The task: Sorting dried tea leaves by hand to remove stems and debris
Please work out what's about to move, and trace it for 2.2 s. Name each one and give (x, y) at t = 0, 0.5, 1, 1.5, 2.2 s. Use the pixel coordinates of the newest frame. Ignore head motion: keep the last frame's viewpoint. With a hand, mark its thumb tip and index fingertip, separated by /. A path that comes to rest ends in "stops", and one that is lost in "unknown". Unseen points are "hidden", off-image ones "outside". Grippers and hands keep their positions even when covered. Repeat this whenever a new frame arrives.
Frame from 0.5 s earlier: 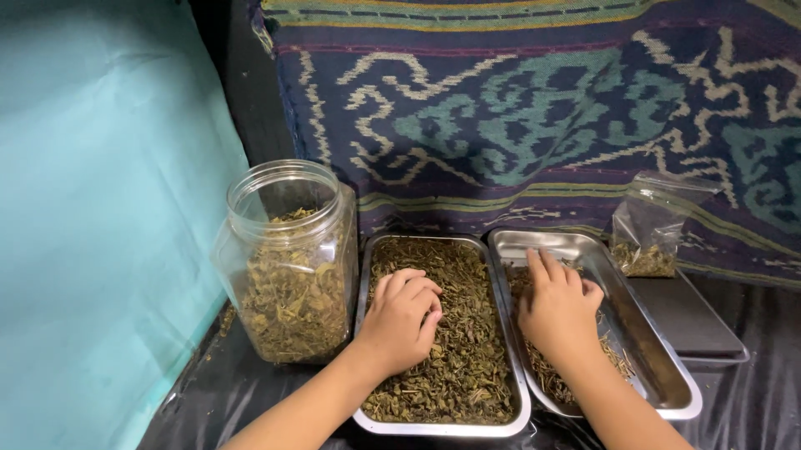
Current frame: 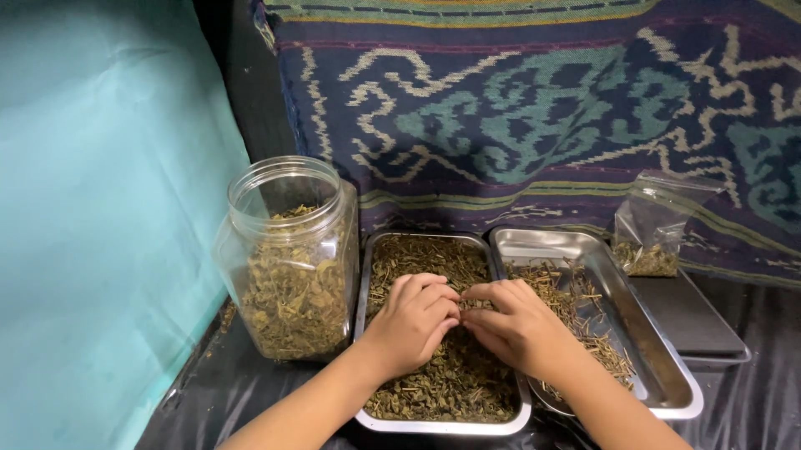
small dried tea stem: (463, 306) (517, 309) hidden hidden hidden
left hand: (454, 322)/(456, 315) (469, 382)/(466, 310) (430, 295)/(420, 268) (415, 300)/(428, 291) (427, 329)/(436, 321)
right hand: (467, 329)/(462, 316) (500, 310)/(499, 310) (490, 322)/(467, 295) (472, 328)/(462, 294) (482, 324)/(464, 304)

